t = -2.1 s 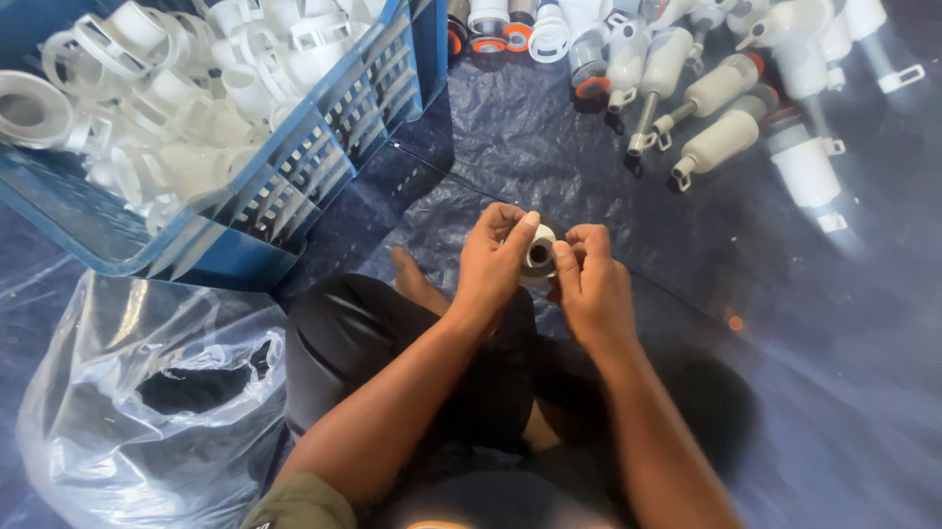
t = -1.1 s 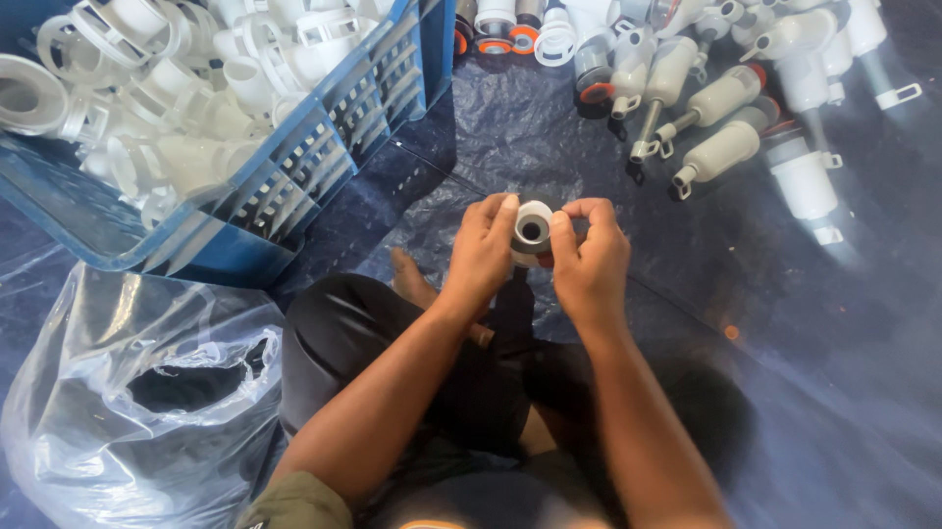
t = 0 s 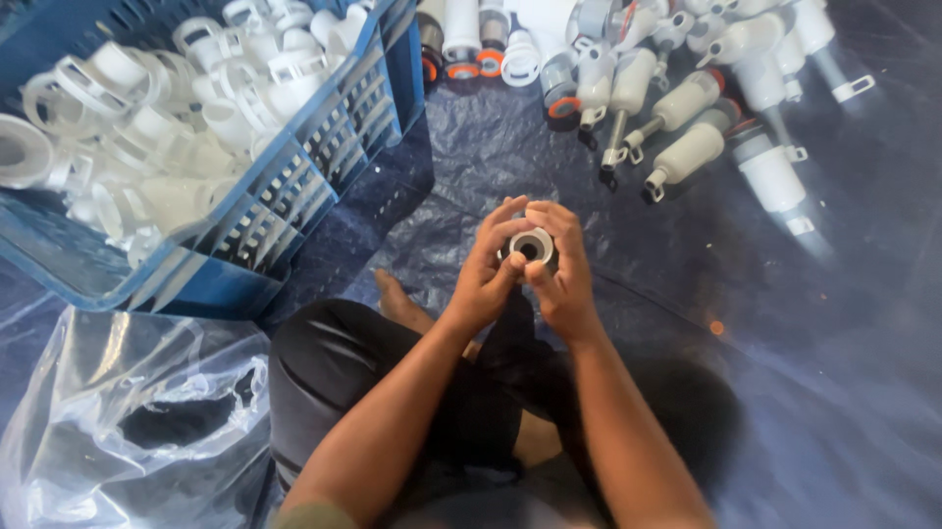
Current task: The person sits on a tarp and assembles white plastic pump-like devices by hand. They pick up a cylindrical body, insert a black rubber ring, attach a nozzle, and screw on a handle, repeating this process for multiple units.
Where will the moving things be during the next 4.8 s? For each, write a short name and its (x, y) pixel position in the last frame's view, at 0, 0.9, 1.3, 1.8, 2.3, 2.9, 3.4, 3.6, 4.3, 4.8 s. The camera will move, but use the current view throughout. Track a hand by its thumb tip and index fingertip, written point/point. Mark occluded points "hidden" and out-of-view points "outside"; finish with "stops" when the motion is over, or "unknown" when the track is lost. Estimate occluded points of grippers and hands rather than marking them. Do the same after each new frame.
white pump assembly with black ring: (530, 250) (542, 254) (536, 266) (380, 329) outside hidden hidden hidden hidden hidden
white pump body with orange seal: (558, 76) (558, 76) (558, 76) (558, 76) (558, 76) (558, 76) (558, 76) (543, 76) (512, 189) (505, 246)
left hand: (522, 254)/(531, 224) (516, 253)/(527, 228) (510, 257)/(499, 236) (389, 397)/(315, 288) outside (102, 135)/(125, 141) (499, 241)/(491, 234) (495, 254)/(485, 242) (489, 262)/(471, 233) (502, 277)/(492, 241)
right hand: (533, 254)/(535, 217) (531, 279)/(550, 221) (533, 294)/(534, 230) (471, 366)/(453, 313) (448, 326)/(434, 309) (509, 288)/(501, 275) (563, 163)/(565, 128) (537, 139)/(533, 106) (507, 242)/(523, 221) (517, 283)/(526, 262)

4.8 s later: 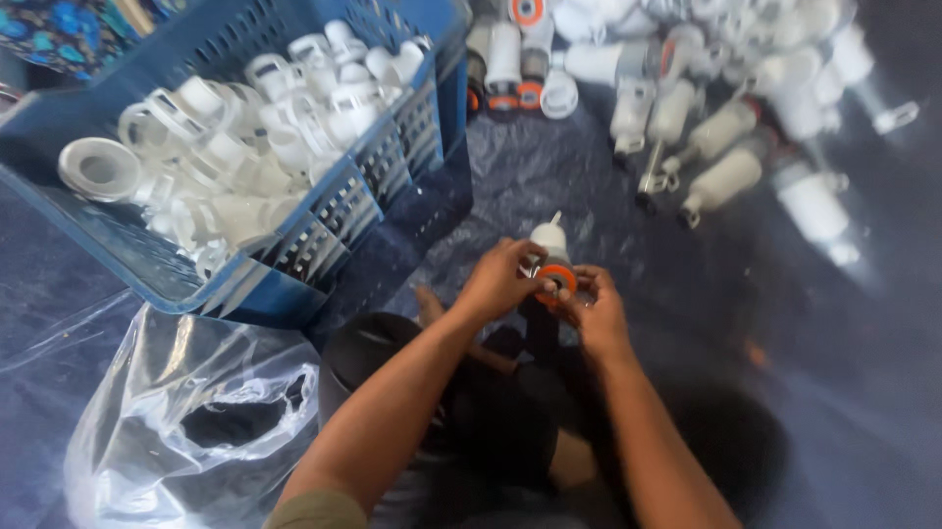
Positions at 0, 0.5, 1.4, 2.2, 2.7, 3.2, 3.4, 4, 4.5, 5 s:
white pump body with orange seal: (552, 256) (564, 254) (581, 270) (577, 260) (574, 257) stops
white slotted nozzle cap: (355, 112) (355, 112) (359, 104) (558, 312) (570, 312) (568, 307) (574, 298) (563, 314) (565, 316) (563, 325)
left hand: (548, 285)/(539, 250) (559, 283)/(560, 269) (360, 106)/(360, 80) (554, 291)/(557, 282) (567, 296)/(570, 283) (563, 290)/(561, 272) (560, 289)/(560, 275) (565, 298)/(557, 276) (558, 297)/(555, 280) (563, 305)/(560, 293)
right hand: (561, 291)/(570, 272) (564, 294)/(570, 278) (586, 320)/(588, 303) (585, 303)/(574, 291) (594, 301)/(586, 287) (590, 301)/(587, 287) (589, 302)/(590, 283) (579, 309)/(583, 292) (578, 309)/(582, 291) (573, 312)/(575, 295)

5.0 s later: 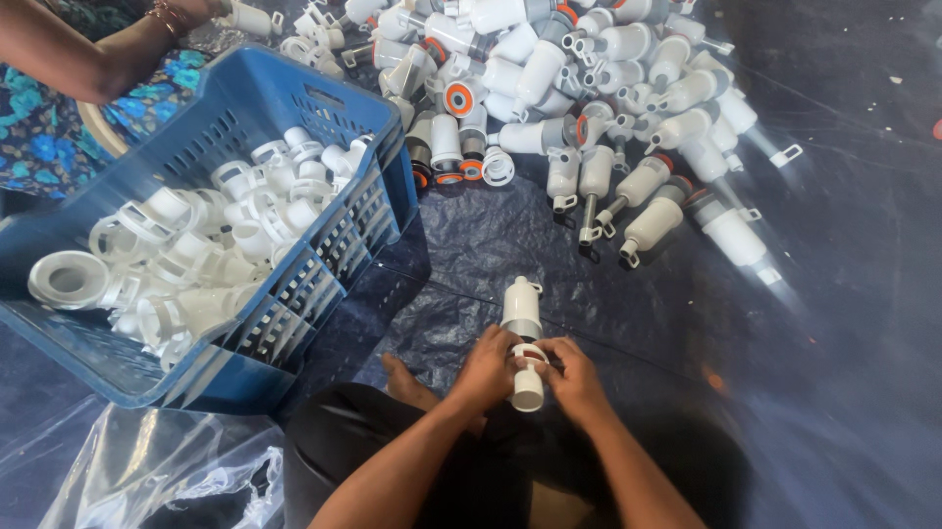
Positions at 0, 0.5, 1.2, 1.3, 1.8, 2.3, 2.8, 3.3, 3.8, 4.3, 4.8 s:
white slotted nozzle cap: (527, 378) (533, 359) (529, 378) (532, 375) (539, 377) (534, 384) (533, 386) (529, 382) (540, 361) (529, 354) (546, 369)
left hand: (523, 357)/(519, 346) (521, 342)/(514, 332) (524, 357)/(521, 343) (528, 354)/(525, 341) (539, 361)/(534, 342) (533, 366)/(527, 348) (542, 369)/(529, 350) (529, 362)/(525, 348) (530, 350)/(520, 333) (514, 333)/(510, 324) (538, 360)/(530, 336)
right hand: (533, 363)/(533, 346) (546, 347)/(542, 338) (523, 363)/(533, 342) (526, 360)/(536, 342) (539, 361)/(544, 342) (530, 367)/(537, 352) (529, 367)/(534, 350) (527, 365)/(534, 351) (551, 349)/(549, 338) (540, 352)/(540, 335) (557, 351)/(553, 331)

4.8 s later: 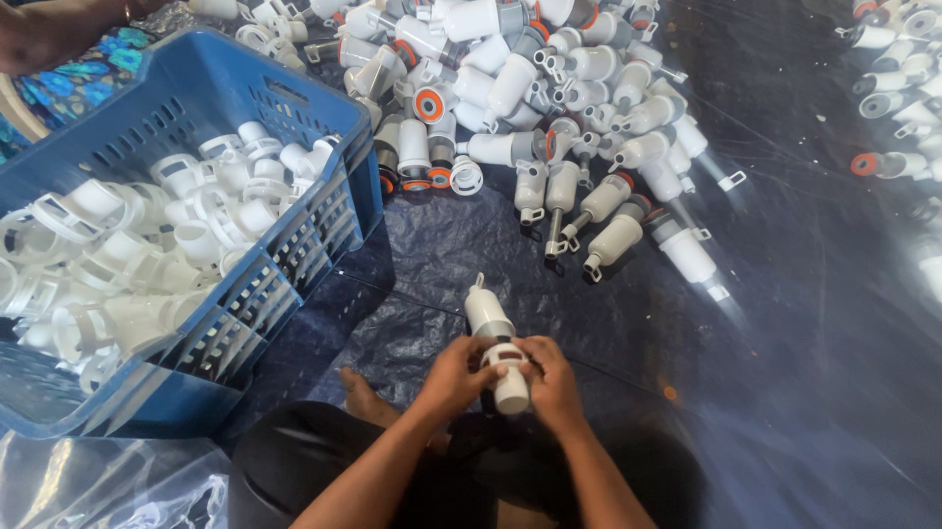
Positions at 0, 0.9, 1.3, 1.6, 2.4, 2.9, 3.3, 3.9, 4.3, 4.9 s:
white slotted nozzle cap: (508, 379) (499, 386) (491, 392) (498, 378) (498, 394) (494, 390) stops
right hand: (519, 362)/(515, 341) (500, 376)/(509, 350) (494, 371)/(503, 358) (510, 362)/(510, 344) (503, 378)/(510, 356) (506, 378)/(510, 354) (506, 377)/(511, 354) (503, 372)/(506, 349) stops

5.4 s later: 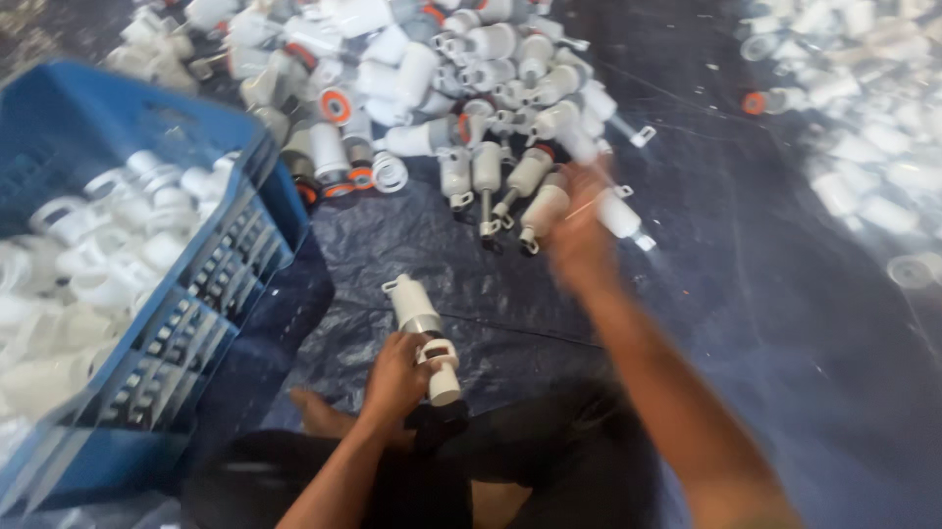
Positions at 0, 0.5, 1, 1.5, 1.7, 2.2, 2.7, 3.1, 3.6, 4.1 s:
white pump body with orange seal: (415, 310) (415, 310) (423, 306) (413, 309) (416, 304) (420, 296) (404, 286) (403, 293) (402, 295) (402, 317)
right hand: (576, 197)/(561, 169) (452, 355)/(453, 330) (455, 353)/(454, 337) (442, 360)/(446, 336) (446, 354)/(446, 331) (454, 344)/(451, 328) (451, 348)/(446, 327) (451, 348)/(445, 330) (452, 349)/(445, 333) (450, 356)/(445, 337)

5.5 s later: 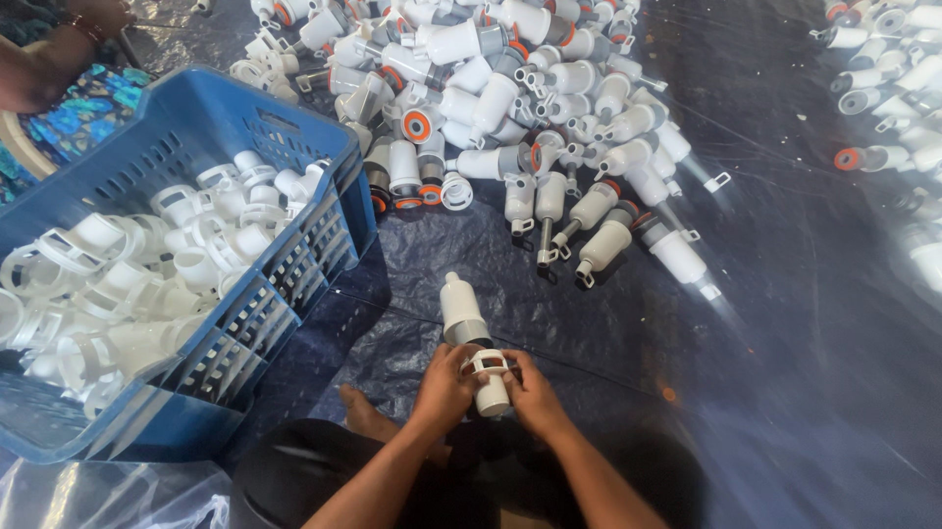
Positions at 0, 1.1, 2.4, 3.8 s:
left hand: (486, 374)/(480, 349) (486, 374)/(478, 350) (491, 349)/(472, 308) (488, 345)/(452, 310)
right hand: (505, 372)/(500, 353) (504, 370)/(501, 353) (472, 414)/(479, 369) (482, 393)/(496, 351)

